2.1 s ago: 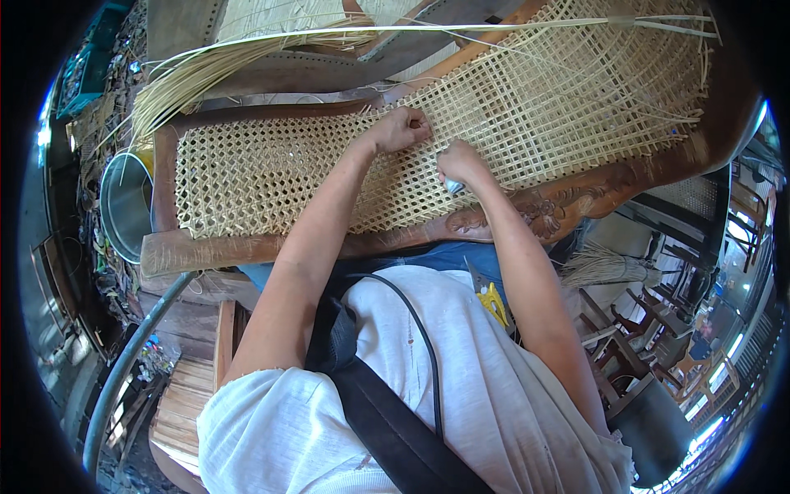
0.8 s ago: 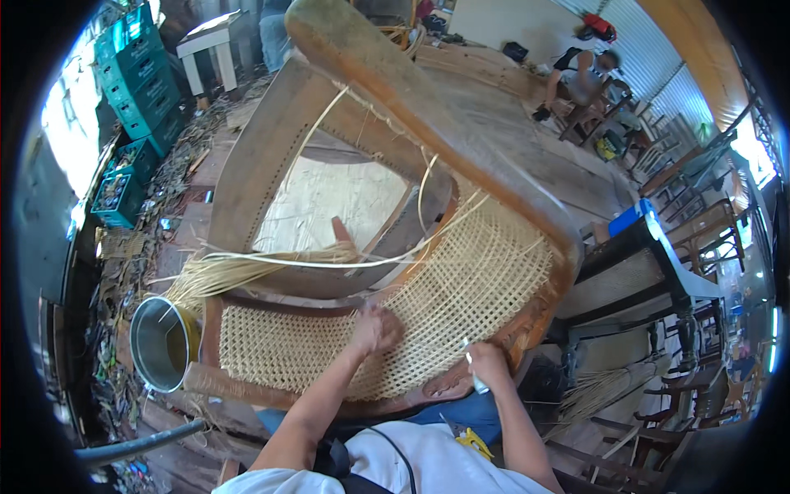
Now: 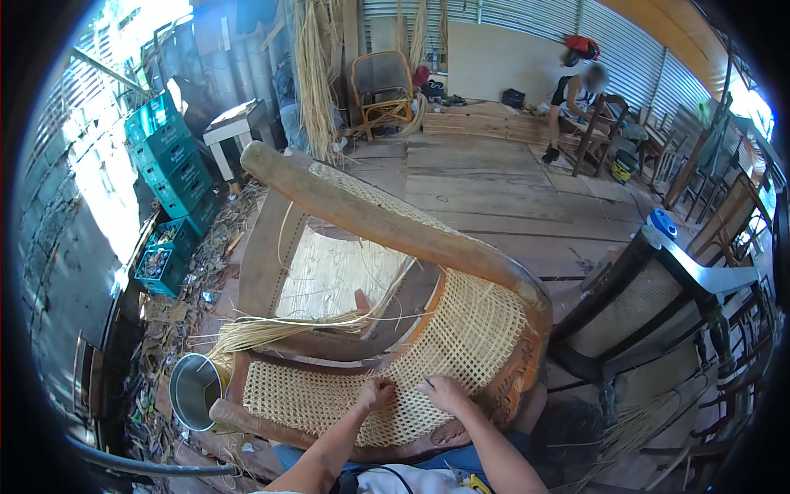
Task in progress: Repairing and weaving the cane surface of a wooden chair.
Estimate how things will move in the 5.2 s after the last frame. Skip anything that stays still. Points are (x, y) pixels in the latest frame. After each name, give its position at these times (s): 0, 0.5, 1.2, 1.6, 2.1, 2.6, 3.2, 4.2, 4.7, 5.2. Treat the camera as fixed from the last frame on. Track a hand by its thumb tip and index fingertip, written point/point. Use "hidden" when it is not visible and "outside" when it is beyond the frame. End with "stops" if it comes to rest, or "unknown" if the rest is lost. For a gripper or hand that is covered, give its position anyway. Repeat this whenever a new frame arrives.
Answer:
small metal weaving tool: (430, 384) (503, 392) (474, 378) (435, 396) (437, 394) (448, 381) (454, 383) (442, 395) (452, 386) (482, 385)
short cane strand: (461, 401) (474, 401) (434, 365) (421, 389) (429, 388) (432, 391) hidden (436, 387) (440, 391) (458, 398)
left hand: (392, 387)/(392, 387) (393, 386)/(394, 383) (424, 363)/(423, 362) (421, 384)/(418, 381) (423, 384)/(423, 380) (427, 388)/(425, 385) (423, 377)/(422, 377) (431, 379)/(427, 381) (437, 392)/(438, 390) (433, 389)/(432, 383)
right hand: (423, 386)/(425, 387) (495, 395)/(495, 392) (464, 382)/(472, 374) (443, 396)/(446, 395) (440, 396)/(443, 396) (440, 396)/(453, 388) (459, 394)/(461, 384) (443, 397)/(450, 397) (450, 402)/(462, 396) (483, 398)/(486, 392)

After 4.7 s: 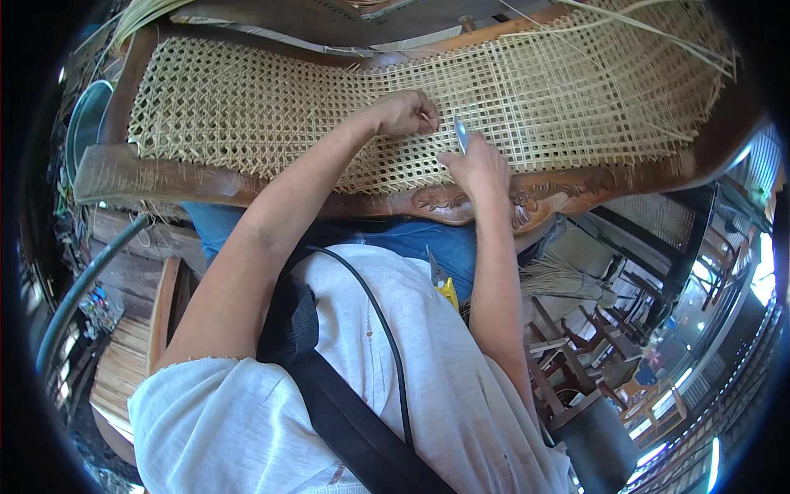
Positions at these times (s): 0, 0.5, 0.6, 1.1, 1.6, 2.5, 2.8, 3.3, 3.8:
small metal weaving tool: (462, 136) (504, 161) (503, 156) (478, 159) (569, 179) (452, 149) (451, 149) (467, 152) (502, 158)
short cane strand: (437, 131) (466, 158) (469, 155) (493, 162) (520, 170) (442, 131) (441, 133) (452, 138) (485, 159)
left hand: (433, 132)/(433, 129) (431, 125)/(430, 116) (431, 126)/(436, 113) (418, 127)/(421, 121) (508, 167)/(507, 168) (438, 124)/(435, 119) (434, 124)/(434, 121) (447, 133)/(441, 127) (470, 156)/(477, 154)
right hand: (451, 156)/(466, 155) (498, 179)/(503, 171) (495, 172)/(497, 166) (472, 169)/(480, 168) (549, 169)/(539, 166) (458, 156)/(459, 154) (457, 154)/(459, 153) (461, 164)/(476, 157) (492, 171)/(500, 164)

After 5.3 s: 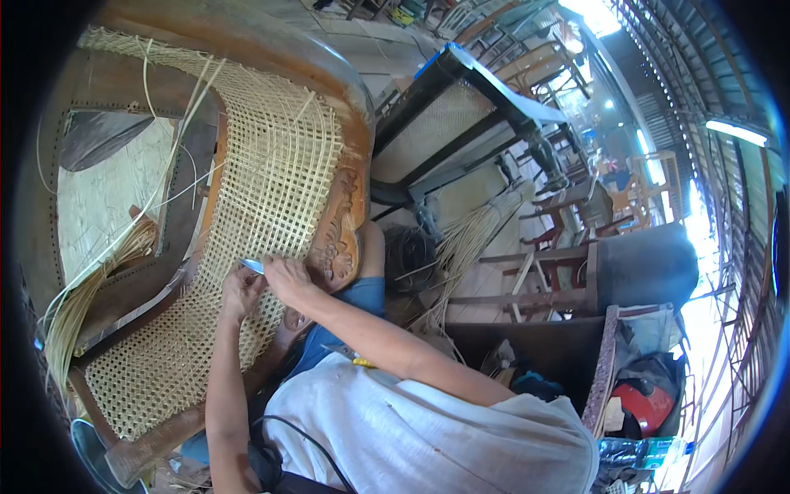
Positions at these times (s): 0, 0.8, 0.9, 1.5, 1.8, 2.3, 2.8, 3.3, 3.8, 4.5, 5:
small metal weaving tool: (254, 266) (283, 254) (283, 255) (291, 270) (286, 270) (289, 270) (288, 271) (278, 260) (350, 232) (297, 266) (298, 265)
short cane strand: hidden hidden hidden (272, 265) (275, 269) (270, 264) (277, 269) (284, 275) (321, 254) (282, 265) (284, 264)
left hand: (262, 278)/(262, 272) (262, 281)/(259, 275) (263, 281)/(261, 275) (263, 263)/(264, 261) (261, 266)/(260, 268) (262, 264)/(261, 261) (265, 264)/(262, 262) (278, 271)/(274, 269) (277, 274)/(274, 273) (272, 264)/(270, 264) (274, 263)/(272, 262)
right hand: (277, 272)/(274, 262) (297, 266)/(301, 259) (313, 262)/(317, 256) (301, 271)/(306, 264) (298, 270)/(301, 271) (296, 270)/(297, 265) (295, 267)/(295, 266) (290, 266)/(290, 259) (356, 246)/(353, 237) (306, 269)/(311, 267) (304, 268)/(308, 259)

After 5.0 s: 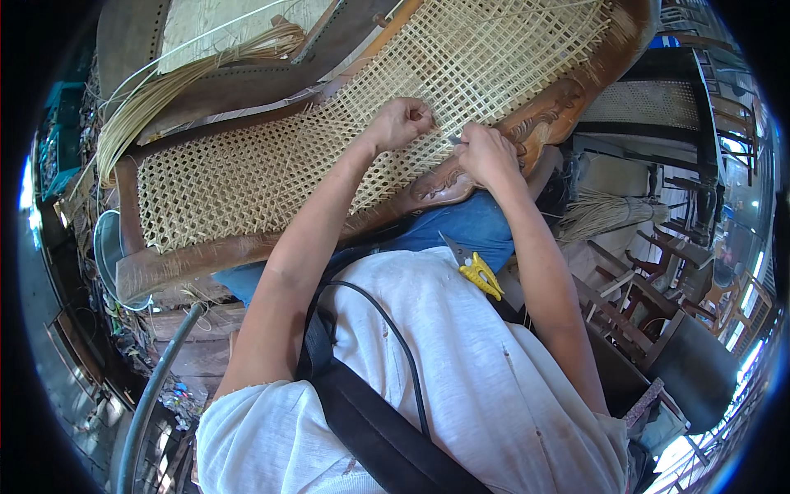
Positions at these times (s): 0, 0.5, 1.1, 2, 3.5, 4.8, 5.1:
small metal weaving tool: (457, 141) (465, 133) (529, 129) (467, 141) (483, 163) (464, 130) (454, 127)
yellow-handled snips: (476, 270) (476, 270) (476, 270) (476, 270) (476, 270) (478, 191) (482, 212)
short cane strand: (439, 131) (462, 135) (493, 141) (450, 135) (504, 143) (506, 144) (489, 137)
left hand: (429, 124)/(427, 123) (436, 128)/(435, 127) (444, 137)/(446, 127) (438, 124)/(438, 125) (495, 170)/(502, 182) (471, 139)/(470, 131) (464, 143)/(460, 139)
right hand: (462, 147)/(470, 140) (467, 147)/(478, 137) (532, 150)/(536, 141) (475, 151)/(479, 150) (480, 189)/(499, 169) (464, 173)/(463, 165) (464, 199)/(464, 186)

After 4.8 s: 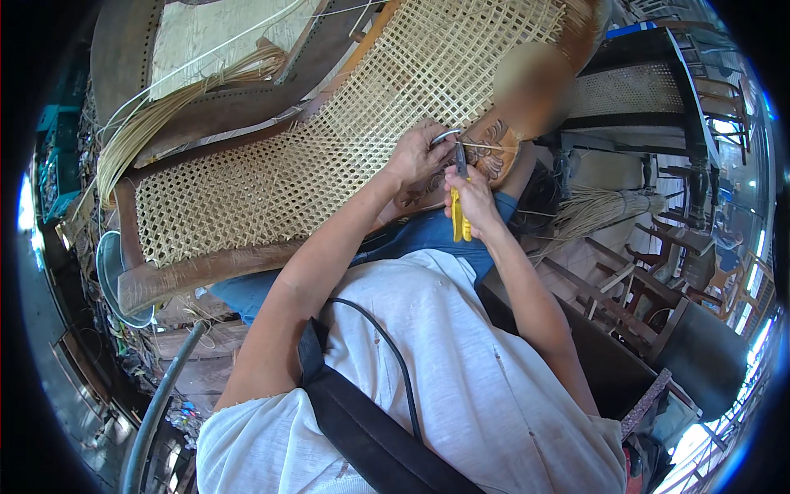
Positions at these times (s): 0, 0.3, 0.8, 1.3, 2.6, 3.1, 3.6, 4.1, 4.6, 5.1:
small metal weaving tool: (443, 136) (434, 134) (438, 137) (441, 140) (404, 111) (421, 123) (401, 122) (318, 119) (219, 128) (338, 129)
yellow-handled snips: (460, 194) (466, 215) (459, 192) (457, 195) (447, 270) (459, 268) (460, 273) stops
tied bundle of cane strips: (175, 101) (175, 101) (175, 101) (175, 101) (175, 101) (175, 101) (175, 101) (181, 125) (198, 134) (198, 143)
short cane strand: (485, 146) (469, 141) (486, 147) (489, 146) hidden hidden hidden hidden hidden hidden
left hand: (451, 144)/(449, 137) (445, 148)/(440, 145) (447, 148)/(447, 138) (449, 147)/(449, 138) (428, 135)/(426, 136) (439, 139)/(439, 137) (413, 132)/(402, 133) (241, 85)/(235, 85) (228, 131)/(227, 109) (347, 142)/(348, 104)
right hand: (446, 178)/(446, 170) (448, 204)/(448, 192) (444, 175)/(442, 168) (442, 174)/(443, 170) (444, 282)/(444, 267) (454, 280)/(452, 262) (459, 274)/(459, 257) (396, 181)/(395, 163) (340, 116)/(342, 118) (734, 257)/(735, 243)

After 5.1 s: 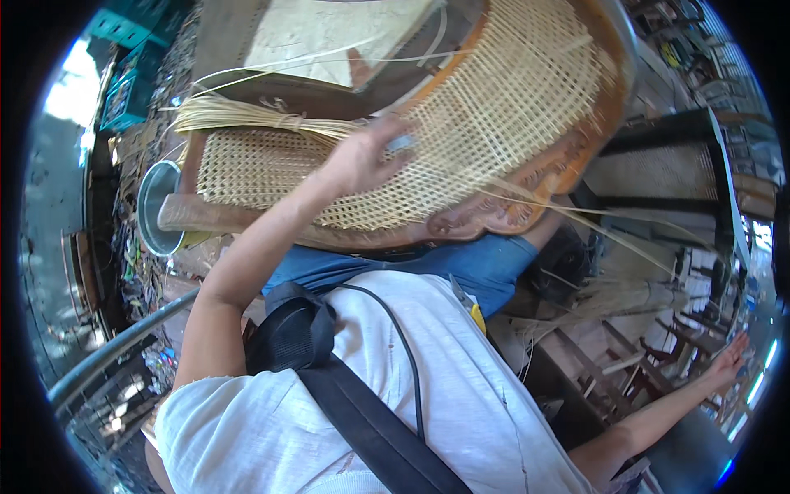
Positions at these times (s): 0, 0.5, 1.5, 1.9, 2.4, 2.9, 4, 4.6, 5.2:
small metal weaving tool: (399, 143) (453, 141) (362, 130) hidden hidden hidden (246, 223) (195, 210) hidden
long cane strand: (568, 215) (613, 174) (601, 234) (598, 229) (509, 269) (576, 196) (403, 201) (471, 211) (459, 199)
left hand: (403, 156)/(413, 125) (473, 164)/(484, 168) (380, 153)/(374, 157) (156, 109)/(157, 107) (144, 123)/(143, 119) (132, 134)/(132, 127) (275, 234)/(280, 236) (210, 219)/(213, 215) (168, 199)/(170, 194)
right hand: (741, 354)/(745, 340) (748, 384)/(749, 371) (712, 302)/(713, 300) (685, 296)/(689, 299) (676, 288)/(683, 292) (710, 285)/(712, 287) (538, 176)/(540, 172) (602, 211)/(608, 208) (611, 224)/(617, 223)

